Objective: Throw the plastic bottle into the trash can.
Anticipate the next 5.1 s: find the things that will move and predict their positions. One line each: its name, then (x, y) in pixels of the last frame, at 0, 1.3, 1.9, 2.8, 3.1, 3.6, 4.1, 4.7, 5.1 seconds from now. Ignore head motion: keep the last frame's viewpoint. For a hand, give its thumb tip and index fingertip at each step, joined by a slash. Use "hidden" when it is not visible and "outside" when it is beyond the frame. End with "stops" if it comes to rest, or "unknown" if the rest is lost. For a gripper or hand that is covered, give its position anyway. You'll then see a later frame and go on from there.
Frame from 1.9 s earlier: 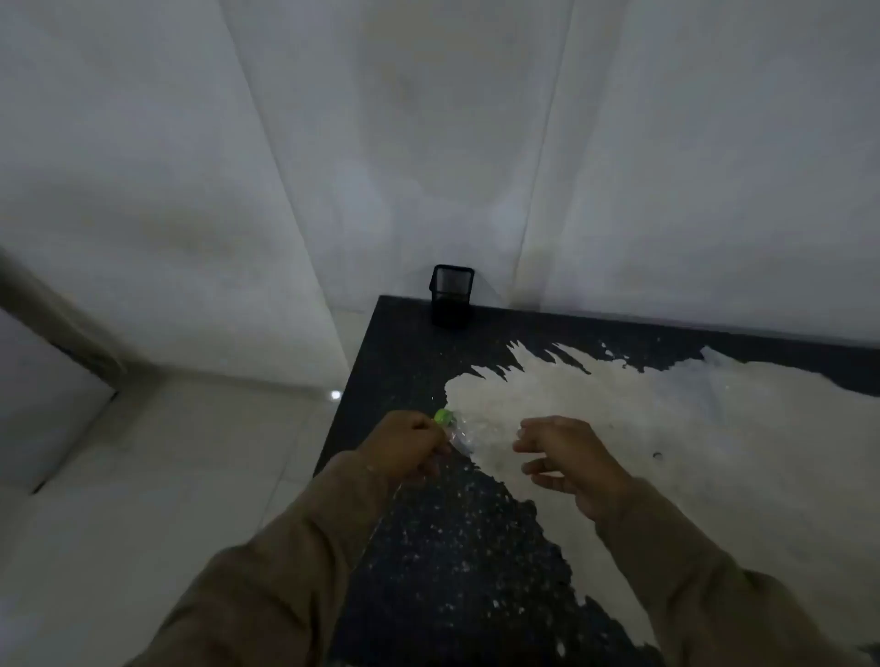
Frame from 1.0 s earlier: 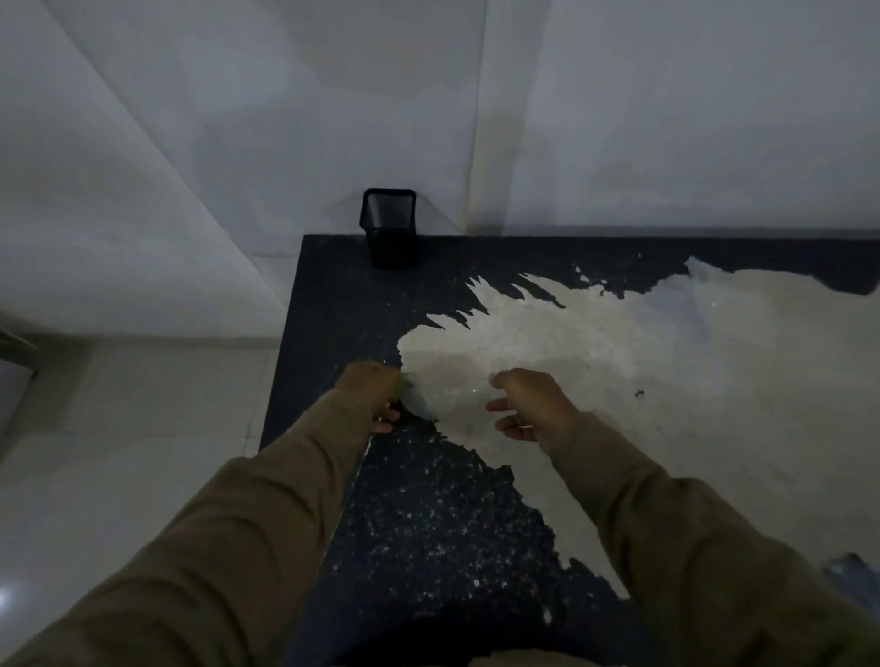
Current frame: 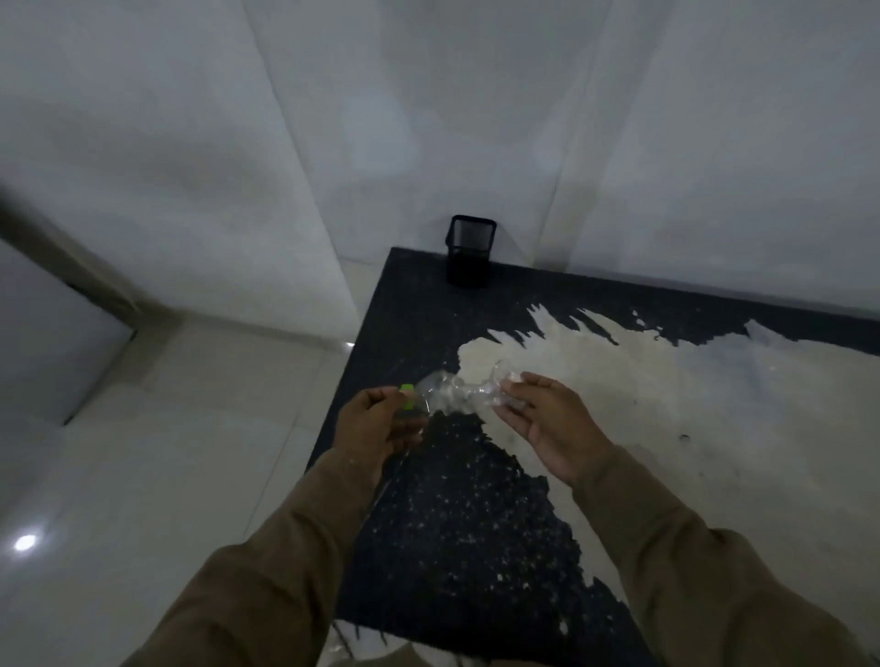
crushed clear bottle with green cap: (462, 393) outside outside (310, 641) (298, 601) (310, 578) (308, 580) (298, 588) (290, 594)
lavender trash can swing lid: hidden (288, 586) (288, 586) (288, 586) (288, 586) (288, 586) (288, 586) (275, 572) (274, 573)
left hand: (411, 395)/(407, 398) outside outside outside (271, 648)/(270, 635) (232, 612)/(238, 610) (217, 605)/(234, 600) (245, 608)/(237, 601) (246, 615)/(244, 600)
right hand: (503, 385)/(510, 375) (165, 650)/(175, 612) outside/(290, 643) (338, 626)/(334, 604) (320, 589)/(322, 569) (329, 572)/(333, 550) (327, 578)/(331, 551) (308, 589)/(315, 558) (290, 596)/(300, 566)

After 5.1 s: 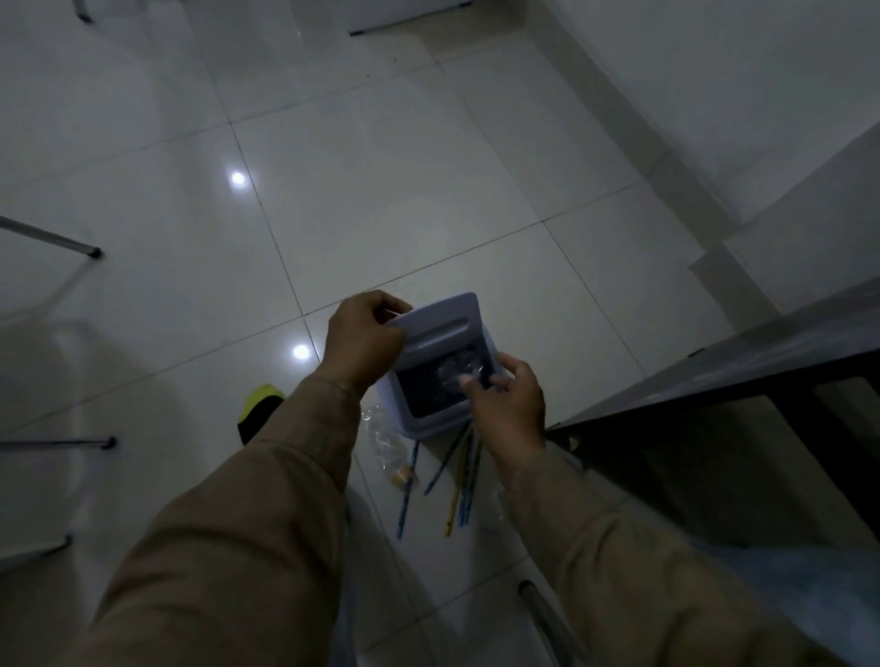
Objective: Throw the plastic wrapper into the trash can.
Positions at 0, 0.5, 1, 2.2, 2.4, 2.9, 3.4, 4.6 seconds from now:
crushed clear bottle with orange cap: (386, 444) (386, 444) (386, 444) (386, 444) (387, 452) (374, 457) (388, 487) hidden
left hand: (397, 333)/(410, 313) (389, 350)/(392, 333) (385, 364)/(388, 351) (390, 354)/(399, 340) (392, 353)/(399, 340) (393, 353)/(396, 342) (395, 362)/(391, 342) (400, 353)/(390, 338)
right hand: (461, 374)/(493, 353) (474, 414)/(487, 398) (416, 478)/(433, 466) (390, 475)/(400, 462) (385, 472)/(398, 453) (386, 472)/(391, 472) (434, 524)/(432, 532) (487, 401)/(487, 414)

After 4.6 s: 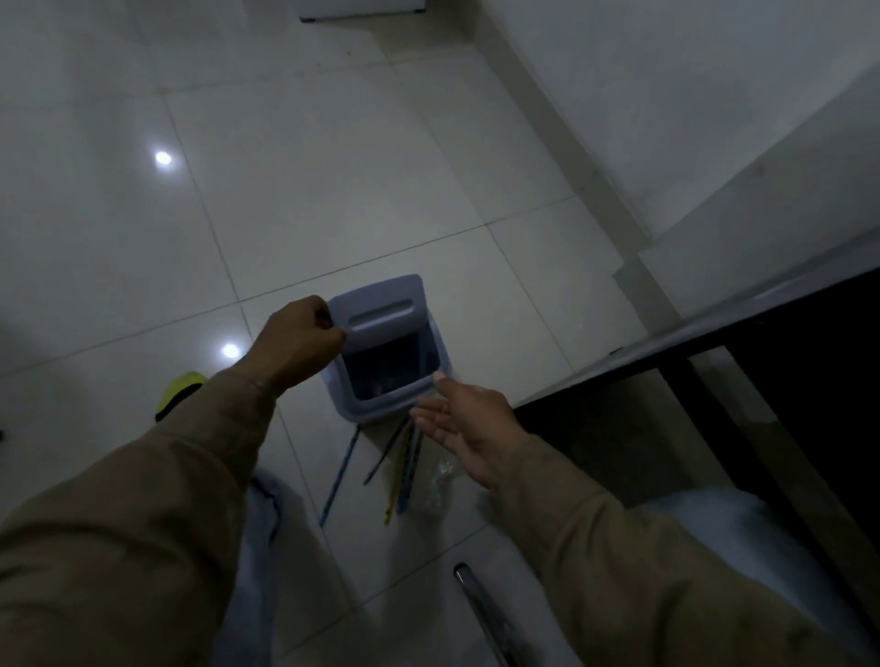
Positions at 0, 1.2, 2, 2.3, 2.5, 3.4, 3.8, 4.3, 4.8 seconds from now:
crumpled clear plastic wrapper: (440, 483) (440, 483) (440, 483) (445, 462) (444, 461) (422, 423) (399, 368) (400, 351) (378, 383)
left hand: (346, 332)/(337, 317) (367, 338)/(309, 273) (363, 338)/(310, 275) (361, 340)/(312, 274) (362, 336)/(314, 273) (354, 351)/(337, 299) (347, 344)/(331, 294) (346, 349)/(335, 298) (336, 391)/(319, 349)
right hand: (431, 379)/(431, 392) (470, 490)/(470, 498) (415, 476)/(437, 481) (417, 473)/(434, 478) (423, 466)/(435, 473) (431, 417)/(416, 423) (403, 356)/(386, 361) (419, 344)/(401, 355) (414, 391)/(413, 387)

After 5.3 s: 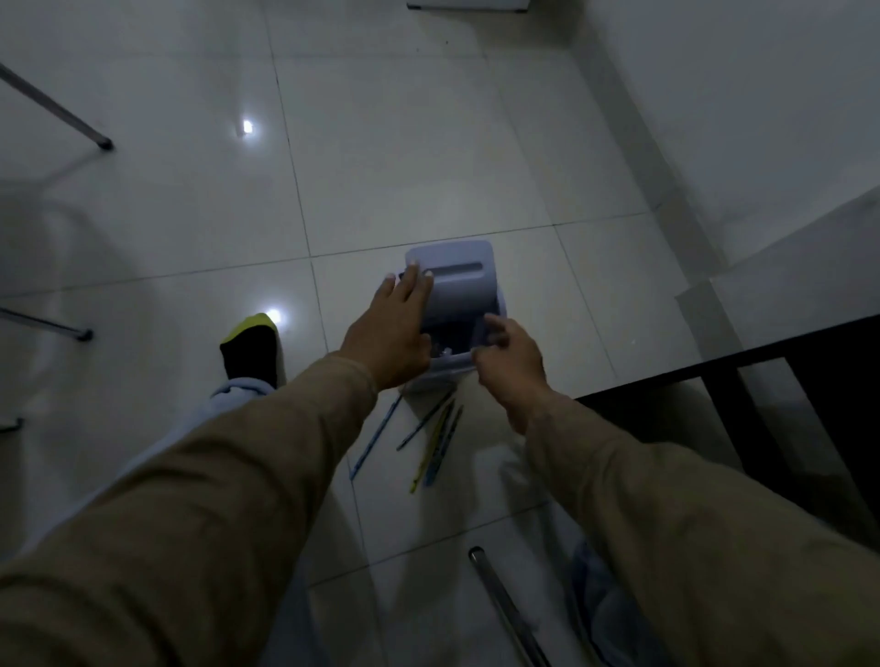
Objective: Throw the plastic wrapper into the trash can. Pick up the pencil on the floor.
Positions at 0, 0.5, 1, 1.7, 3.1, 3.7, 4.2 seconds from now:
lavender trash can swing lid: (452, 279) (448, 312) (458, 313) stops
bunch of blue and yellow pencils: (428, 439) (428, 439) (428, 439) (428, 439) (355, 436) (355, 424) (357, 427)
left hand: (430, 339)/(425, 269) (425, 343)/(415, 280) (367, 378)/(362, 369) (365, 435)/(370, 444) (360, 408)/(369, 412) (359, 400)/(366, 399) (361, 395)/(367, 397)
right hand: (480, 351)/(487, 317) (470, 325)/(472, 283) (461, 386)/(464, 376) (381, 433)/(385, 451) (397, 435)/(407, 450) (391, 429)/(389, 438) (427, 440)/(439, 447)

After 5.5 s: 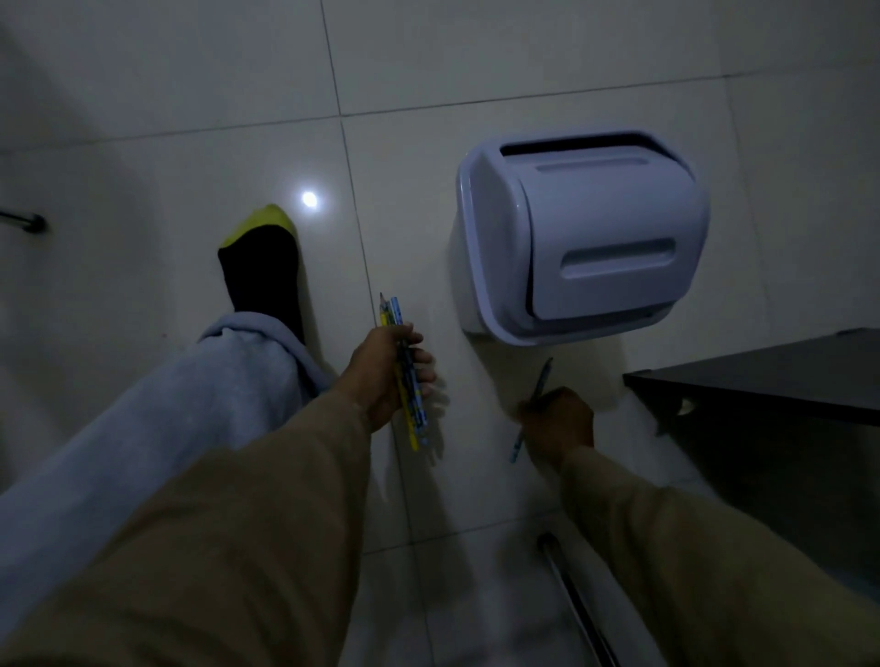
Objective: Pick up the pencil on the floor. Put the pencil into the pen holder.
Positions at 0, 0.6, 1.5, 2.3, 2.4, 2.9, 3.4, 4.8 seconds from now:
right hand: (521, 405)/(530, 420) (403, 381)/(397, 377) unknown

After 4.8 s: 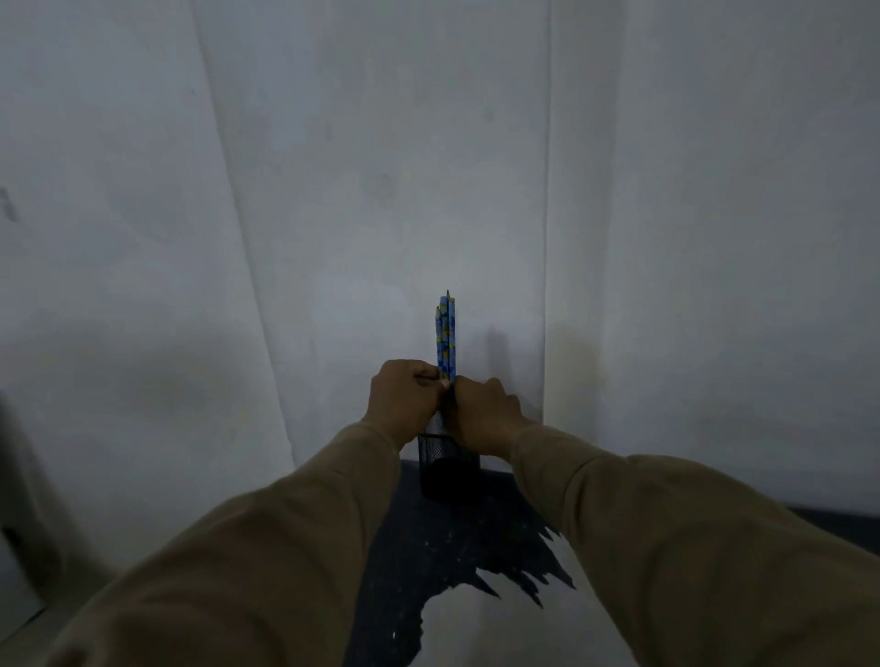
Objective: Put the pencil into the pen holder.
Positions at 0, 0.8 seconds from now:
bunch of blue and yellow pencils: (447, 349) (447, 418)
left hand: (448, 381)/(443, 378) (425, 385)/(394, 369)
right hand: (452, 412)/(449, 399) (446, 412)/(462, 366)

